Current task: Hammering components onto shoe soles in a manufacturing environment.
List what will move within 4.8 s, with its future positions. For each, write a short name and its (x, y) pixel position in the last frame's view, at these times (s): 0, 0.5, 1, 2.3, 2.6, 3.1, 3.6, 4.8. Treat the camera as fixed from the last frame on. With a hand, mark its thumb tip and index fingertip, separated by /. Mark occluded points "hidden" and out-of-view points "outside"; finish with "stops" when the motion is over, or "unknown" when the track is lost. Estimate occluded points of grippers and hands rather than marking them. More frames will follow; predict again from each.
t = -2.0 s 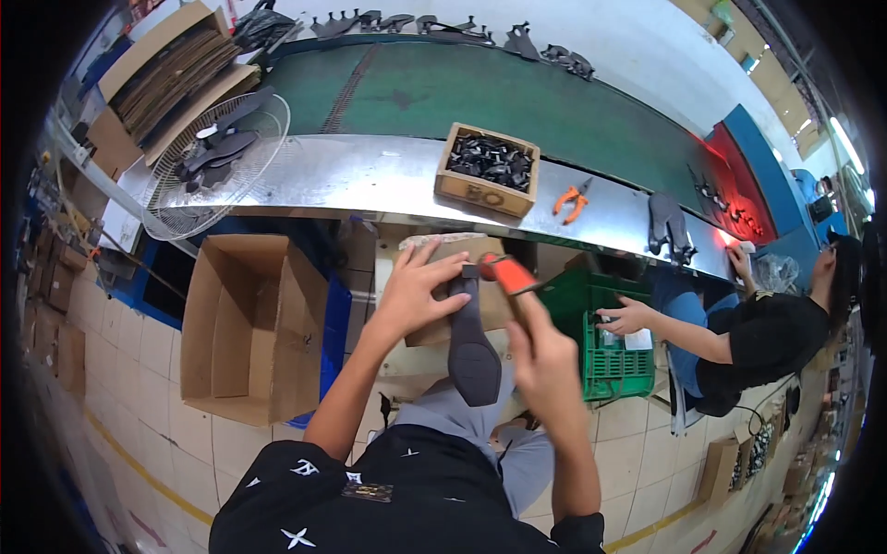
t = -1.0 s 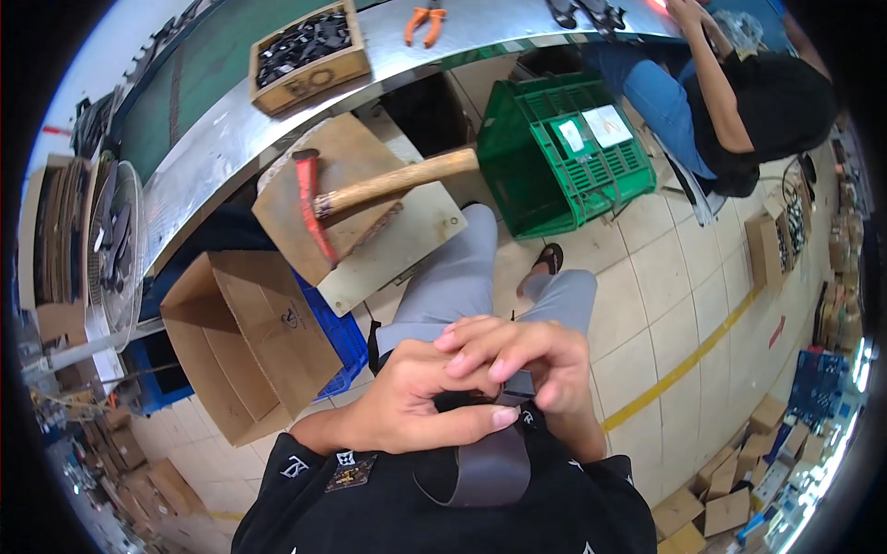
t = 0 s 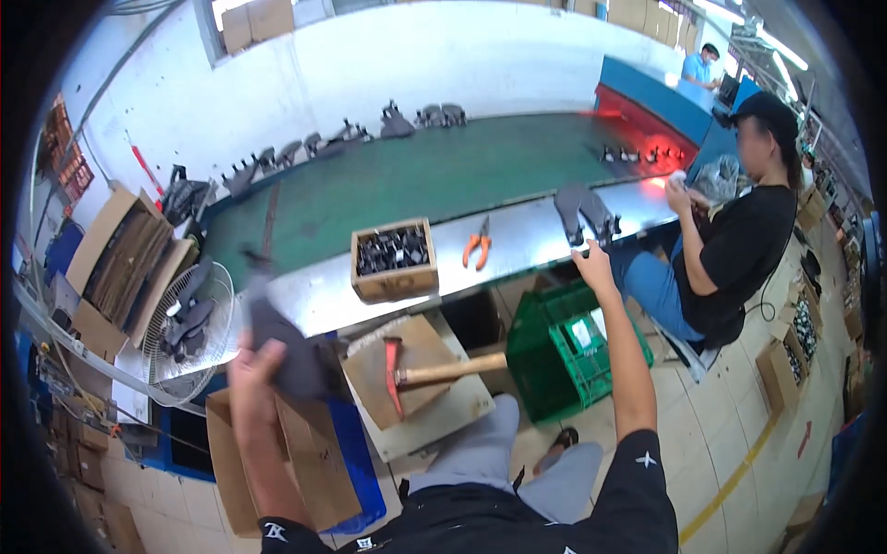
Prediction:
red-headed hammer with wooden handle: (430, 373) (430, 373) (430, 374) (583, 334) (500, 305) (431, 276) (404, 321) (498, 303)
dark gray heeled shoe sole: (284, 339) (191, 323) stops
dark gray heeled shoe sole: (570, 215) (525, 212) (345, 400) (418, 374) (418, 374) (430, 380) (433, 388) (423, 383)
small black heel tip: hidden hidden hidden (435, 287) (451, 329) (411, 312) hidden (412, 329)
left hand: (276, 349)/(269, 321) (311, 347)/(271, 318) (371, 391)/(336, 333) (427, 297)/(422, 292) (449, 345)/(441, 335) (410, 331)/(398, 319) (415, 338)/(402, 321) (423, 354)/(373, 307)
right hand: (569, 253)/(583, 239) (531, 208)/(529, 210) (455, 374)/(458, 327) (544, 348)/(536, 334) (467, 335)/(462, 325) (423, 316)/(419, 309) (417, 330)/(410, 320) (471, 353)/(467, 307)

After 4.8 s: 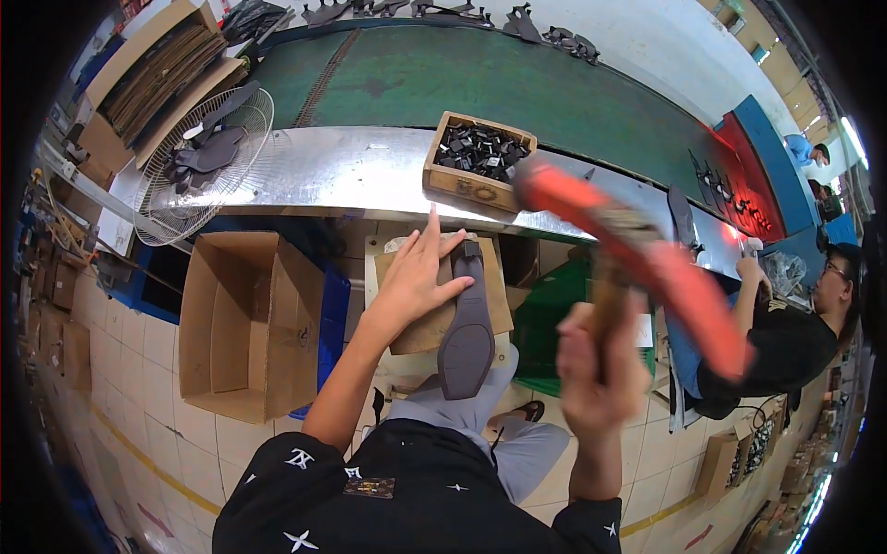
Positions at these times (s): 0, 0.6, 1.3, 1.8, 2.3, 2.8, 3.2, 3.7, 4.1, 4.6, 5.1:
red-headed hammer with wooden handle: (617, 291) (566, 266) (476, 316) (476, 316) (476, 316) (476, 316) (476, 316) (476, 316) (489, 327) (623, 475) (620, 403)
dark gray heeled shoe sole: (468, 321) (471, 320) (477, 480) (504, 510) (452, 341) (205, 149) (196, 164) stops
dark gray heeled shoe sole: (682, 217) (682, 217) (682, 217) (682, 217) (682, 217) (686, 230) (619, 131) (440, 265) (376, 340) (452, 318) (452, 318)
small black heel tip: (471, 249) (474, 250) (498, 439) (482, 339) (461, 228) hidden hidden hidden hidden hidden hidden
left hand: (470, 281)/(438, 206) (470, 277)/(474, 243) (497, 453)/(481, 455) (505, 486)/(524, 468) (429, 344)/(429, 315) (192, 175)/(173, 173) (527, 238)/(509, 166) (467, 245)/(457, 206) (399, 274)/(347, 202) (458, 185)/(457, 168) (467, 151)/(463, 148)
right hand: (558, 328)/(587, 279) (554, 302)/(566, 257) (489, 387)/(468, 356) (514, 478)/(506, 456) (623, 296)/(630, 280) (680, 241)/(688, 243) (617, 153)/(621, 159) (482, 320)/(473, 281) (510, 348)/(524, 321) (620, 455)/(607, 467) (596, 381)/(590, 380)

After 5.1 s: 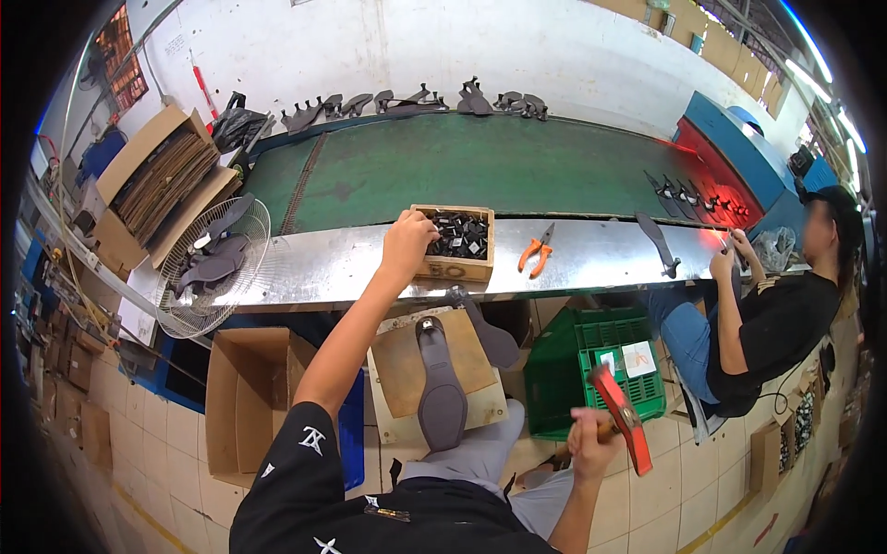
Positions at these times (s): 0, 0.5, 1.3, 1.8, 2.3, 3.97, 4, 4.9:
red-headed hammer with wooden handle: (611, 427) (546, 348) (552, 354) (536, 351) (543, 349) (454, 331) (452, 331) (485, 323)
dark gray heeled shoe sole: (439, 382) (439, 382) (439, 382) (439, 382) (439, 382) (454, 394) stops
small black heel tip: hidden hidden hidden hidden (434, 232) hidden hidden (440, 333)
left hand: (436, 236)/(431, 233) (429, 248)/(431, 241) (433, 247)/(433, 241) (433, 248)/(434, 243) (432, 239)/(434, 231) (444, 344)/(441, 328) stops
right hand: (584, 412)/(579, 412) (519, 337)/(514, 327) (524, 340)/(518, 331) (507, 342)/(504, 332) (515, 339)/(510, 329) (458, 337)/(446, 320) (457, 337)/(445, 320) (477, 342)/(476, 312)

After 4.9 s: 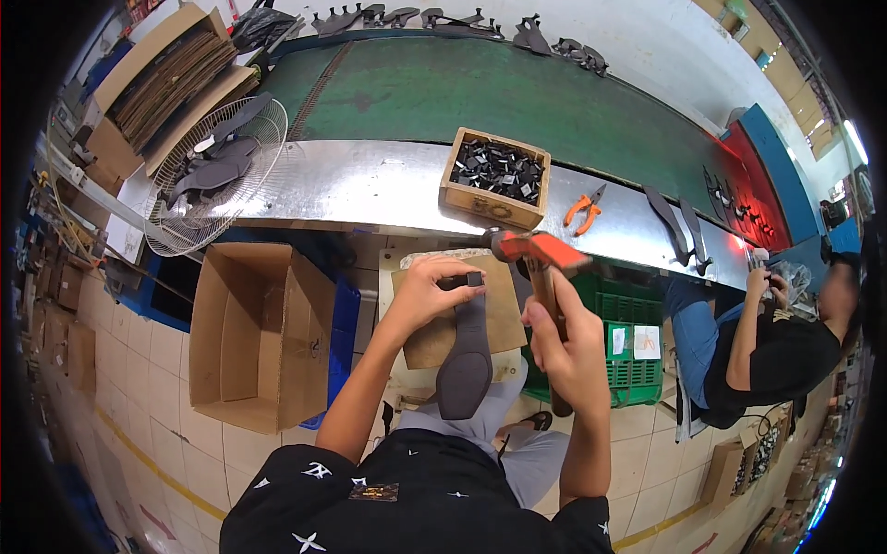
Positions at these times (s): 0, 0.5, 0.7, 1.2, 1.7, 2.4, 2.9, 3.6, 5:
red-headed hammer with wooden handle: (542, 284) (505, 301) (561, 317) (620, 349) (491, 285) (485, 334) (485, 334) (485, 334) (603, 449)
dark gray heeled shoe sole: (468, 346) (470, 351) (466, 347) (468, 345) (459, 432) (474, 531) outside (210, 143) (214, 184)
dark gray heeled shoe sole: (516, 277) (516, 277) (516, 277) (516, 277) (516, 277) (516, 277) (516, 277) (516, 277) (464, 327)
small black heel tip: (474, 278) (472, 278) (471, 278) (472, 278) (473, 380) (536, 510) outside hidden hidden
left hand: (479, 294)/(476, 275) (477, 292)/(478, 274) (472, 304)/(462, 246) (468, 315)/(447, 237) (468, 393)/(474, 379) (519, 523)/(522, 533) outside (141, 169)/(152, 162) (462, 234)/(450, 214)
right hand: (531, 305)/(534, 269) (500, 330)/(510, 289) (542, 351)/(550, 307) (539, 355)/(543, 325) (497, 318)/(505, 271) (538, 525)/(531, 494) outside/(545, 539) (536, 300)/(549, 281) (574, 449)/(578, 442)

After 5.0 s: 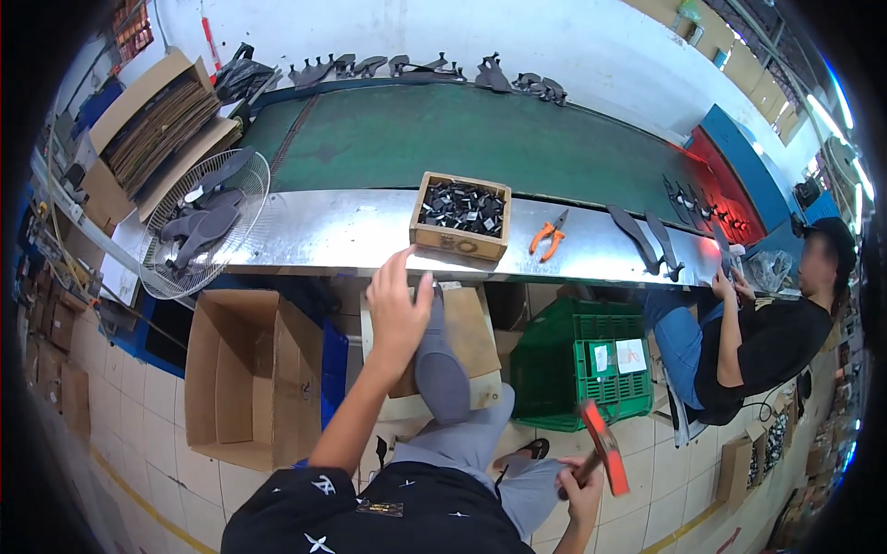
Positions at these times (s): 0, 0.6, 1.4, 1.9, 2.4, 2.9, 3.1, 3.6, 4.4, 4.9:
red-headed hammer with wooden handle: (593, 460) (581, 428) (543, 342) (471, 287) (459, 303) (477, 292) (476, 323) (466, 331) (497, 323) (454, 364)
dark gray heeled shoe sole: (437, 356) (429, 341) (429, 341) (435, 364) (441, 376) (440, 377) (440, 380) (441, 382) (443, 377) (450, 492)
small black heel tip: hidden (473, 198) (483, 333) (433, 298) (437, 313) (437, 313) (437, 316) (437, 316) (436, 317) (478, 443)
left hand: (426, 270)/(414, 253) (474, 206)/(474, 198) (468, 339)/(481, 342) (437, 310)/(429, 293) (440, 329)/(433, 313) (438, 327)/(437, 307) (436, 327)/(436, 310) (437, 333)/(430, 294) (436, 339)/(435, 311) (468, 466)/(466, 466)
right hand: (564, 464)/(567, 457) (555, 425)/(551, 413) (485, 345)/(491, 327) (444, 305)/(444, 292) (446, 317)/(446, 299) (464, 318)/(463, 302) (471, 345)/(472, 316) (469, 362)/(475, 322) (489, 347)/(492, 314) (474, 440)/(461, 406)

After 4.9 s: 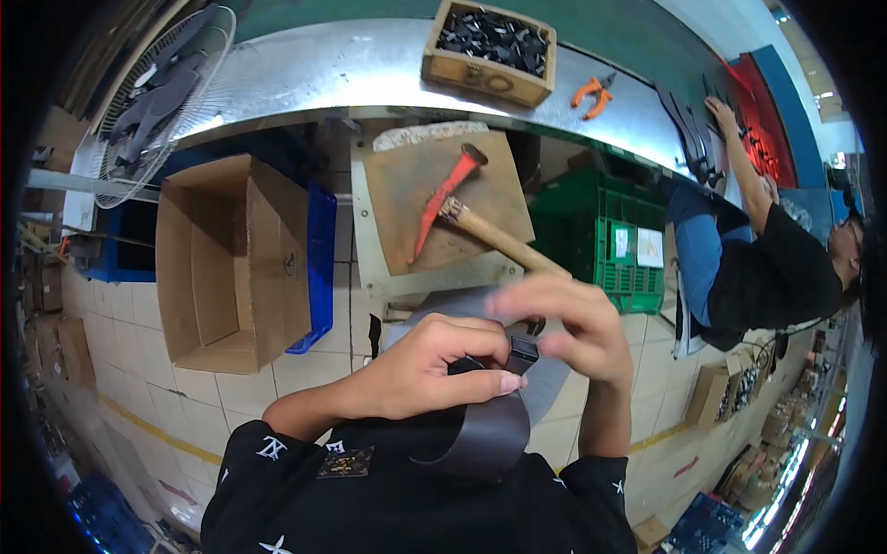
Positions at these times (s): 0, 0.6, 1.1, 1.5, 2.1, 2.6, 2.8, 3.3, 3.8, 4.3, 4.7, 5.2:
red-headed hammer with wooden handle: (482, 231) (482, 231) (482, 231) (482, 231) (482, 231) (485, 233) (486, 234) (589, 390) (585, 356) (653, 295) (668, 299) (544, 164)
dark gray heeled shoe sole: (485, 422) (494, 504) (498, 507) (243, 36) (165, 68) stops
dark gray heeled shoe sole: (704, 143) (704, 143) (704, 143) (704, 143) (750, 136) (509, 286) (449, 324) (475, 193) (533, 231) stops
small black heel tip: (523, 353) (571, 487) (570, 498) hidden hidden hidden hidden hidden hidden hidden hidden hidden
small black heel tip: hidden hidden hidden hidden hidden hidden hidden hidden hidden (602, 175) (598, 295) (482, 171)
left hand: (511, 387)/(502, 381) (545, 496)/(544, 508) (544, 506)/(535, 512) (141, 86)/(159, 73) (250, 95)/(230, 58) (533, 226)/(513, 138) (465, 218)/(434, 153) (450, 114)/(439, 73) (445, 39)/(435, 37) (583, 168)/(582, 152) (571, 300)/(594, 280) (467, 181)/(466, 168)
right hand: (517, 348)/(503, 299) (568, 504)/(578, 458) (568, 500)/(580, 468) (698, 195)/(705, 197) (752, 158)/(758, 149) (525, 274)/(615, 170) (507, 278)/(537, 219) (560, 379)/(558, 371) (560, 346)/(555, 344) (616, 283)/(613, 253) (603, 305)/(598, 269) (490, 189)/(492, 176)

